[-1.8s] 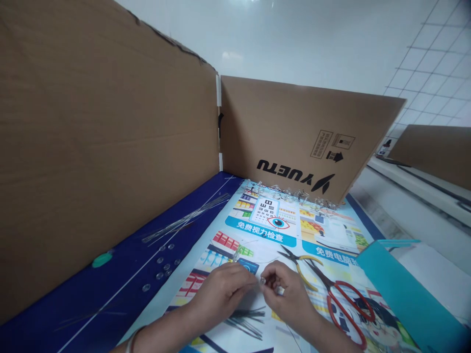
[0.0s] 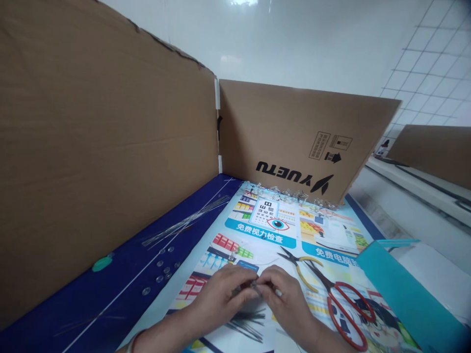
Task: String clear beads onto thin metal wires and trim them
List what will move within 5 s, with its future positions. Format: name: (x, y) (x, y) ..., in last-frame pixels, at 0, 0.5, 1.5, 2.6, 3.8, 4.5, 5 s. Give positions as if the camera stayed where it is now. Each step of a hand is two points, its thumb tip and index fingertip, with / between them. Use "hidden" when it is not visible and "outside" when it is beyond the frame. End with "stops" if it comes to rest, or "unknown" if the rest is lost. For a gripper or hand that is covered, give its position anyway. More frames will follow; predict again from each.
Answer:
thin wire strung with clear beads: (235, 258) (245, 260) (265, 280) (279, 286) (268, 282) (271, 281) (264, 266)
left hand: (254, 290)/(257, 286) (238, 256)/(242, 257) (271, 262)/(267, 270) (276, 263)/(275, 280) (273, 266)/(275, 277) (273, 271)/(285, 265) (269, 255)/(277, 251)
right hand: (262, 286)/(259, 290) (273, 265)/(270, 270) (285, 253)/(283, 254) (285, 264)/(285, 266) (279, 261)/(283, 264) (289, 262)/(284, 255) (304, 264)/(294, 258)

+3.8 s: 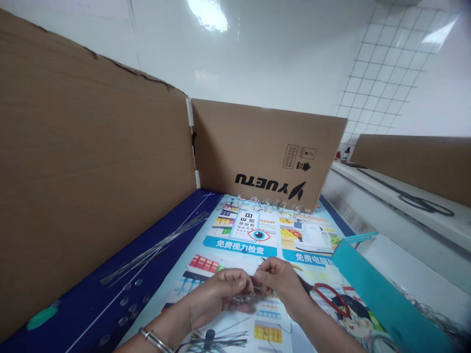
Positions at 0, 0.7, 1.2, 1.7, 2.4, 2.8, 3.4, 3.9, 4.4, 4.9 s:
thin wire strung with clear beads: (244, 297) (247, 295) (241, 281) (240, 269) (244, 270) (245, 272) (243, 275) (241, 272) stops
yellow-handled pliers: (272, 268) (272, 268) (271, 262) (261, 271) (258, 274) (258, 274) (263, 270) (265, 268) stops
left hand: (248, 279)/(252, 290) (249, 284)/(261, 275) (245, 268)/(254, 262) (240, 265)/(249, 253) (243, 270)/(254, 255) (243, 270)/(255, 256) (241, 267)/(251, 261) (240, 267)/(251, 263) (241, 266)/(252, 263) (238, 264)/(247, 259)
right hand: (256, 272)/(260, 275) (266, 271)/(262, 265) (283, 271)/(275, 266) (268, 260)/(254, 282) (265, 264)/(251, 286) (266, 262)/(253, 280) (263, 264)/(260, 278) (266, 269)/(265, 281) (266, 268)/(270, 275) (265, 266)/(269, 275)

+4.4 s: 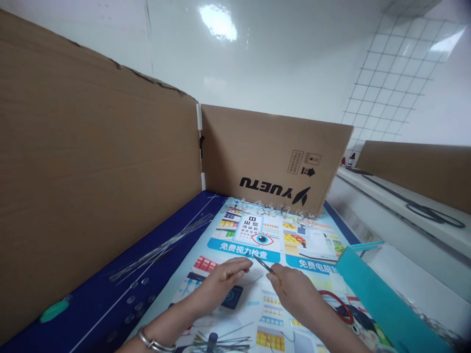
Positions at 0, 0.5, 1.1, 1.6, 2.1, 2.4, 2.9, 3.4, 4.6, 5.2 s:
thin wire strung with clear beads: (247, 274) (244, 274) (238, 285) (237, 299) (242, 307) (248, 296) (257, 291) (256, 303) (251, 303) (249, 306)
yellow-handled pliers: (273, 273) (272, 270) (268, 271) (268, 272) (267, 275) (272, 272) (281, 267) (274, 271) (272, 274) (269, 274)
left hand: (245, 271)/(257, 268) (243, 268)/(251, 264) (241, 266)/(251, 268) (245, 276)/(252, 282) (250, 275)/(253, 286) (249, 270)/(249, 281) (241, 260)/(248, 269) (252, 276)/(257, 274) (249, 276)/(247, 282) (250, 279)/(249, 285)
right hand: (270, 274)/(274, 281) (270, 271)/(273, 281) (267, 274)/(267, 282) (261, 278)/(260, 284) (257, 279)/(258, 284) (263, 274)/(264, 279) (271, 266)/(271, 271) (265, 273)/(266, 277) (264, 277)/(264, 280) (263, 279)/(263, 282)

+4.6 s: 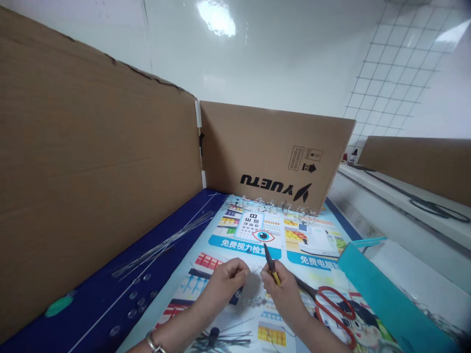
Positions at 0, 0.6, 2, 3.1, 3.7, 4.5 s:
thin wire strung with clear beads: (252, 299) (250, 302) (250, 309) (248, 312) (251, 314) (250, 285)
yellow-handled pliers: (273, 270) (270, 270) (265, 276) (258, 285) (263, 281) (269, 273)
left hand: (250, 272)/(247, 278) (251, 275)/(249, 281) (253, 275)/(255, 278) (245, 282)/(254, 284) (252, 276)/(247, 283) (244, 260)/(244, 265)
right hand: (264, 273)/(265, 276) (263, 275)/(264, 278) (262, 279)/(261, 282) (263, 288)/(254, 286) (262, 283)/(257, 283) (267, 275)/(270, 284)

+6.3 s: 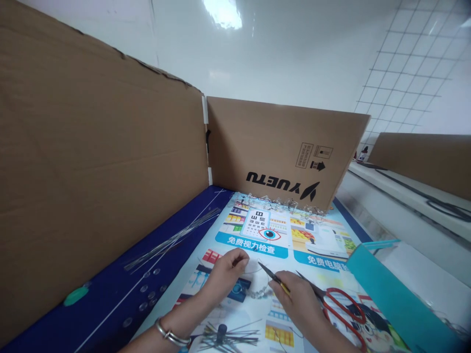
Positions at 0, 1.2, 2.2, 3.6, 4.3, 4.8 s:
yellow-handled pliers: (277, 280) (272, 285) (284, 272) (279, 275) stops
left hand: (249, 260)/(249, 263) (265, 278)/(262, 271) (256, 273)/(255, 279) (258, 272)/(260, 282) (256, 271)/(255, 282) (255, 269)/(256, 276)
right hand: (274, 282)/(276, 287) (269, 286)/(271, 293) (282, 274)/(284, 271) (278, 281)/(281, 275) (275, 283)/(282, 292) (276, 281)/(279, 286)

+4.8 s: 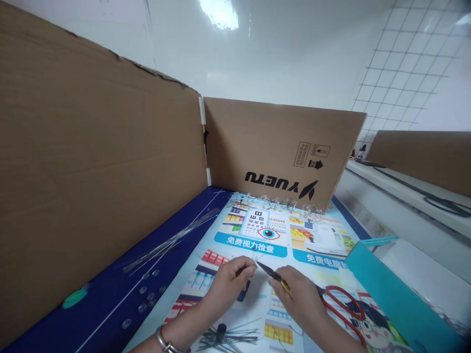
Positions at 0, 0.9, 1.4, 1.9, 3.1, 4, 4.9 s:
thin wire strung with clear beads: (255, 283) (249, 265) (249, 264) (252, 270) stops
yellow-handled pliers: (277, 277) (278, 277) (278, 278) (284, 270) (276, 273) stops
left hand: (254, 269)/(255, 275) (244, 252)/(245, 252) (258, 246)/(261, 245) (251, 244)/(255, 246) (250, 260)/(254, 267) stops
right hand: (275, 280)/(278, 285) (275, 280)/(278, 281) (276, 279)/(278, 281) (281, 270)/(282, 275) (276, 276)/(280, 277) stops

